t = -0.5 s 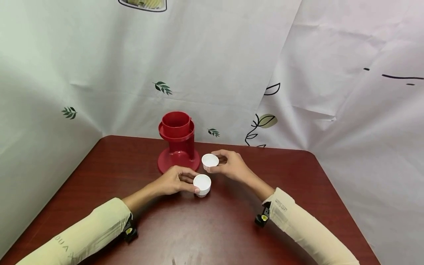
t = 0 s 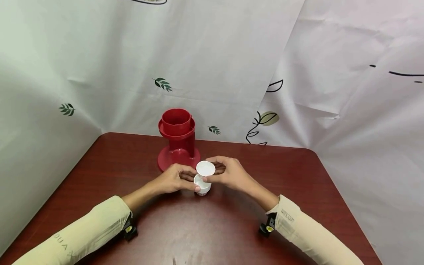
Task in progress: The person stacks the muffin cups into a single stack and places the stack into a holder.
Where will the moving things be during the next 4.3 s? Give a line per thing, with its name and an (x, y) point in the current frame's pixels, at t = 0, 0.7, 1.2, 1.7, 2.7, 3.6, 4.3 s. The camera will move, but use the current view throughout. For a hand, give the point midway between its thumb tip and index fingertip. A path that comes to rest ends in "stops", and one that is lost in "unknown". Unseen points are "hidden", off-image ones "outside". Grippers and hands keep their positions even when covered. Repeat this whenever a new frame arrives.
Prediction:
white paper muffin cup: (206, 171) (205, 177) (204, 180) (203, 180) (203, 181) (203, 180) (202, 171)
left hand: (196, 184) (196, 184) (197, 184) (198, 181) (198, 183) (197, 181) (195, 173)
right hand: (200, 173) (200, 180) (198, 183) (199, 182) (200, 183) (200, 183) (201, 173)

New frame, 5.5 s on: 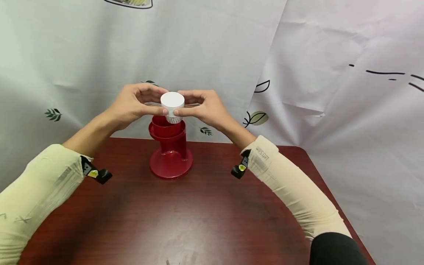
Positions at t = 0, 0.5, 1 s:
white paper muffin cup: (172, 102) (164, 103) (165, 112)
white paper muffin cup: (173, 115) (166, 115) (166, 121)
left hand: (163, 103) (157, 103) (158, 112)
right hand: (170, 102) (161, 104) (160, 113)

